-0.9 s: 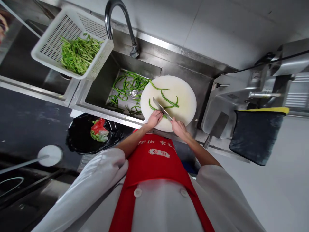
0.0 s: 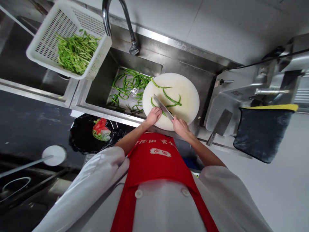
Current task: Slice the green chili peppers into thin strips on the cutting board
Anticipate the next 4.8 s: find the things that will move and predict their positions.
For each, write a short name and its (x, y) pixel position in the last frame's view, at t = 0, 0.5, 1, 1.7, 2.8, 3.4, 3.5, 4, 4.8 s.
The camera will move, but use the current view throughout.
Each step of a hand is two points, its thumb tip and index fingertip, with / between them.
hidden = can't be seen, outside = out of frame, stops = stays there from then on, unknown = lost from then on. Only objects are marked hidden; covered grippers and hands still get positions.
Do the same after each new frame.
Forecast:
steel cleaver with dark handle: (164, 108) (162, 109) (161, 108) (167, 111) (161, 109) (162, 110) (162, 110) (160, 107) (161, 114)
left hand: (162, 113)/(163, 113) (159, 113)/(161, 112) (158, 111)/(160, 111) (159, 112)/(160, 112) (157, 112)/(160, 112) (156, 110)/(158, 110) (156, 110)/(158, 110) (156, 110)/(158, 110) (170, 95)/(171, 96)
right hand: (172, 120)/(174, 118) (170, 122)/(172, 121) (170, 121)/(172, 120) (176, 125)/(177, 124) (168, 120)/(170, 121) (169, 121)/(170, 121) (169, 121)/(170, 122) (168, 119)/(169, 120) (167, 123)/(168, 124)

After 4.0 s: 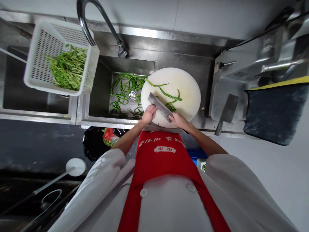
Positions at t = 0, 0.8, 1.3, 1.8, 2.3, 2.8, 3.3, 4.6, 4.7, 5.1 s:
steel cleaver with dark handle: (161, 107) (162, 113) (170, 110) (164, 109) (165, 110) (156, 106) (155, 105) (166, 110) (167, 110) (162, 105)
green chili pepper: (169, 96) (172, 93) (159, 112) (157, 111) (157, 110) (153, 109) (153, 109) (160, 110) (162, 109) hidden
left hand: (157, 110)/(159, 109) (168, 93)/(169, 93) (164, 114)/(164, 113) (164, 114)/(165, 115) (163, 115)/(165, 115) (160, 114)/(162, 113) (158, 113)/(160, 111) (162, 112)/(163, 110) stops
right hand: (171, 118)/(173, 118) (171, 122)/(172, 122) (179, 123)/(180, 123) (175, 122)/(177, 121) (173, 120)/(175, 120) (167, 117)/(169, 116) (167, 118)/(169, 117) (176, 121)/(178, 121) (175, 121)/(177, 121) (172, 118)/(174, 118)

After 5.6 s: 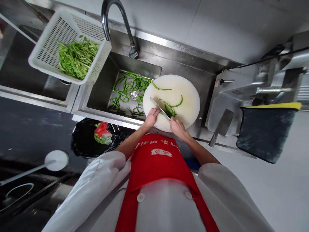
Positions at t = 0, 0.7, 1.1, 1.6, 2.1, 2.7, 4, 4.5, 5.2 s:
steel cleaver with dark handle: (161, 110) (161, 108) (156, 112) (174, 113) (166, 115) (164, 116) (162, 112) stops
curved green chili pepper: (179, 104) (179, 104) (181, 103) (163, 94) (159, 115) (157, 116) (153, 112) (157, 113) (156, 113)
left hand: (157, 114)/(161, 112) (157, 115)/(160, 114) (179, 103)/(178, 104) (166, 96)/(164, 96) (157, 116)/(158, 116) (159, 117)/(161, 115) (153, 112)/(155, 113) (159, 114)/(161, 115) (157, 114)/(159, 113)
right hand: (171, 122)/(172, 121) (170, 120)/(171, 119) (167, 125)/(167, 126) (180, 124)/(180, 125) (174, 128)/(175, 128) (170, 128)/(171, 128) (170, 123)/(171, 123) stops

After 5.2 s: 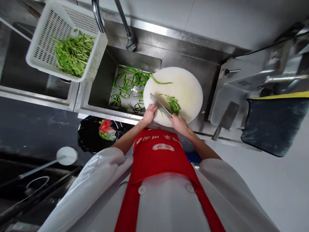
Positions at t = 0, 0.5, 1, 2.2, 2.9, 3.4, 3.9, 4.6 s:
steel cleaver with dark handle: (162, 106) (162, 108) (176, 108) (164, 112) (171, 109) (167, 107) (165, 104) (163, 104)
long thin green chili pepper: (161, 83) (161, 83) (154, 96) (144, 109) (156, 105) (155, 105) stops
left hand: (158, 109)/(160, 108) (148, 85)/(149, 87) (159, 105)/(159, 103) (133, 111)/(136, 111) (165, 111)/(167, 111) (166, 112)/(168, 111) (165, 111)/(167, 111) (162, 109)/(164, 108)
right hand: (171, 120)/(173, 120) (171, 120)/(172, 121) (181, 121)/(181, 122) (162, 134)/(164, 123) (175, 126)/(175, 125) (175, 123)/(175, 124) (174, 118)/(174, 121) (172, 116)/(173, 118)

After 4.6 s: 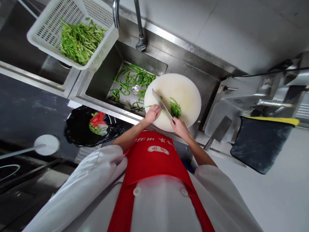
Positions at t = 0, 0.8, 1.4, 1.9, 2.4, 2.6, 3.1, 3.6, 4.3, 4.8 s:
steel cleaver with dark handle: (163, 106) (165, 112) (163, 109) (164, 107) (160, 106) (160, 107) (158, 104) (157, 106) (186, 112) (189, 116)
left hand: (161, 111)/(163, 110) (161, 113)/(163, 113) (161, 113)/(163, 113) (158, 111)/(160, 111) (155, 108)/(156, 108) (155, 108)/(157, 108) (154, 108)/(156, 107) (153, 107)/(155, 106) (180, 108)/(180, 101) (185, 113)/(181, 103)
right hand: (171, 119)/(171, 121) (172, 125)/(173, 126) (171, 122)/(170, 124) (171, 122)/(172, 124) (168, 121)/(168, 123) (169, 121)/(169, 123) (167, 118)/(168, 123) (166, 120)/(167, 123) (187, 128)/(186, 129) (186, 130)/(186, 134)

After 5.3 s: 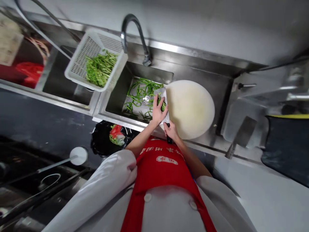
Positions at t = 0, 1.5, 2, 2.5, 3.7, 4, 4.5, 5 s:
steel cleaver with dark handle: (163, 106) (171, 115) (171, 116) (187, 118) (186, 126) (186, 125) (174, 122) (204, 115)
dark green chili pepper: hidden hidden hidden (187, 117) (185, 109) (185, 109) (185, 109) (167, 117)
right hand: (162, 122)/(165, 126) (162, 127)/(163, 135) (163, 126)/(165, 133) (175, 135)/(183, 129) (182, 146)/(188, 135) (179, 145)/(186, 136) (177, 145)/(178, 132) (206, 138)/(204, 126)

